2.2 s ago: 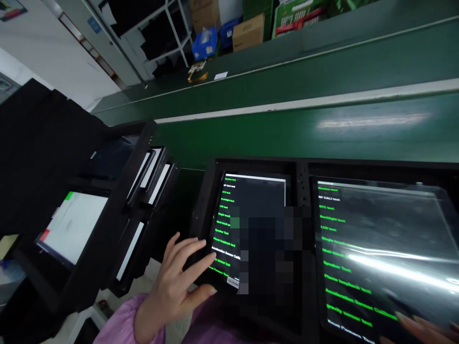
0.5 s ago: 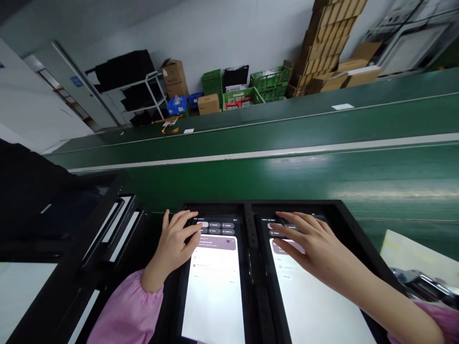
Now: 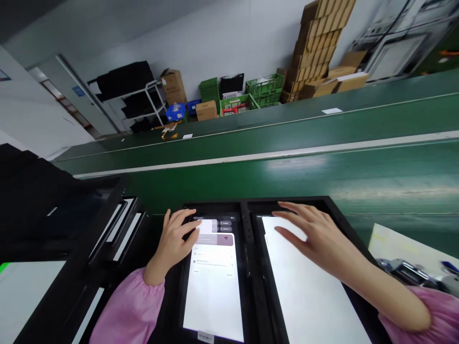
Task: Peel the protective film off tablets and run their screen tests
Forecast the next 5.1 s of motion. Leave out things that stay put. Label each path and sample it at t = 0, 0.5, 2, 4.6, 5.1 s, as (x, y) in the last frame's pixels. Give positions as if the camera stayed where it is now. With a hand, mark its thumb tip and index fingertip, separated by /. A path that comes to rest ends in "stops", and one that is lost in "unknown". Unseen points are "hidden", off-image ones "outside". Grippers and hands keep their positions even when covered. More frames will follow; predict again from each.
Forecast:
black foam tray with two tablets: (255, 275) (255, 275) (244, 215) (298, 187) (298, 187)
clear protective film with label: hidden hidden (308, 311) (297, 302) (273, 220)
left hand: (193, 227)/(200, 223) (222, 237)/(226, 221) (160, 248)/(155, 239) (264, 250)/(284, 233) (196, 224)/(193, 223)
right hand: (280, 227)/(273, 214) (343, 238)/(324, 224) unknown

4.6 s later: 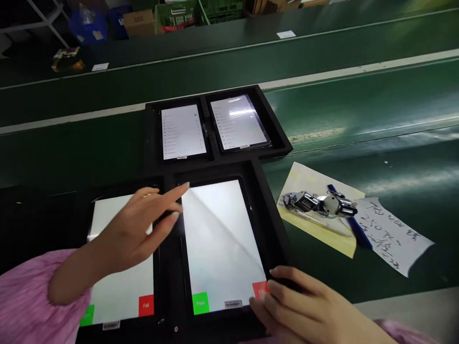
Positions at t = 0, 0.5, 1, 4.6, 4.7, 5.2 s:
clear protective film with label: (219, 244) (206, 173) (210, 169) (232, 234) stops
clear protective film with label: (120, 260) (120, 260) (120, 260) hidden (135, 244) (135, 147)
left hand: (172, 215)/(192, 191) (99, 199)/(104, 196) (142, 222)/(151, 208) (89, 222)/(94, 205) (80, 211)/(86, 201) (77, 208)/(87, 196)
right hand: (275, 318)/(251, 308) (230, 146)/(232, 149) (234, 147)/(237, 150) unknown

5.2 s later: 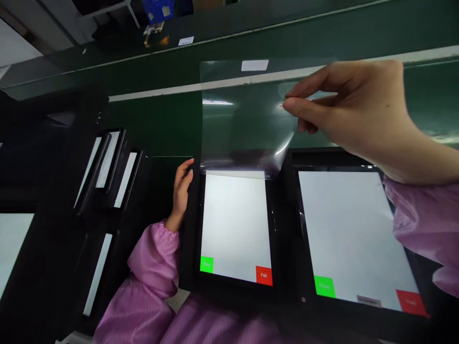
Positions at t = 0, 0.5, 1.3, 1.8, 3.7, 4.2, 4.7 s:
black foam tray with two tablets: (288, 229) (288, 230) (295, 234) (287, 228) hidden (287, 264) (289, 256)
clear protective film with label: (244, 119) (244, 125) (237, 177) (243, 150) (237, 152) (238, 148) (224, 177)
left hand: (190, 169)/(192, 161) (191, 169)/(192, 161) (180, 206)/(182, 191) (173, 237)/(180, 221) unknown
right hand: (282, 104)/(287, 104) (282, 123)/(292, 125) (285, 201)/(287, 197) (307, 137)/(288, 142) (279, 180)/(271, 166) (278, 163)/(280, 150) (252, 201)/(254, 187)

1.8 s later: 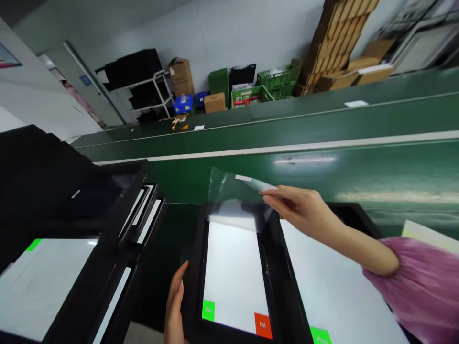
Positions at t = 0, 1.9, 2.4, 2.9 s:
black foam tray with two tablets: (280, 272) hidden (274, 298) (278, 292)
clear protective film with label: (238, 201) (234, 202) (234, 199) (225, 221)
right hand: (267, 197)/(261, 198) (255, 221)/(255, 214) (258, 211)/(260, 202) (243, 238)/(246, 229)

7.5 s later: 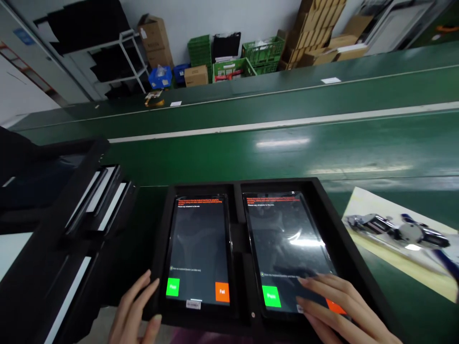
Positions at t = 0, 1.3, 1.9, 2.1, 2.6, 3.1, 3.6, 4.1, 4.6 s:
black foam tray with two tablets: (242, 248) (242, 248) (242, 248) (242, 248) (242, 248) (242, 248) (242, 248) (232, 190) (264, 152)
left hand: (150, 305)/(154, 275) (189, 215)/(191, 208) (187, 213)/(189, 209) (184, 212)/(186, 207) (205, 220)/(203, 206) (215, 233)/(216, 217) (183, 241)/(179, 217) (158, 223)/(150, 205) (183, 214)/(178, 202)
right hand: (317, 312)/(298, 304) (261, 209)/(257, 206) (261, 208)/(256, 205) (266, 208)/(261, 202) (321, 222)/(309, 215) (323, 225)/(307, 213) (366, 247)/(343, 226) unknown

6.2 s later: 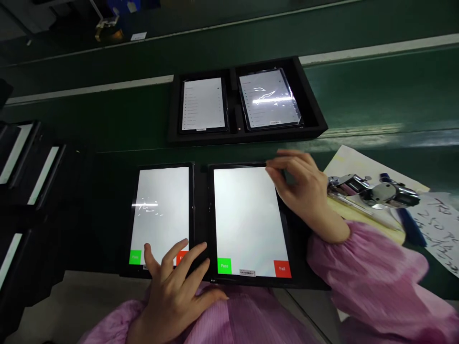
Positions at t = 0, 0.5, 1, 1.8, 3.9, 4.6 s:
clear protective film with label: (249, 220) (247, 221) (245, 223) (243, 153) (252, 208) (252, 208)

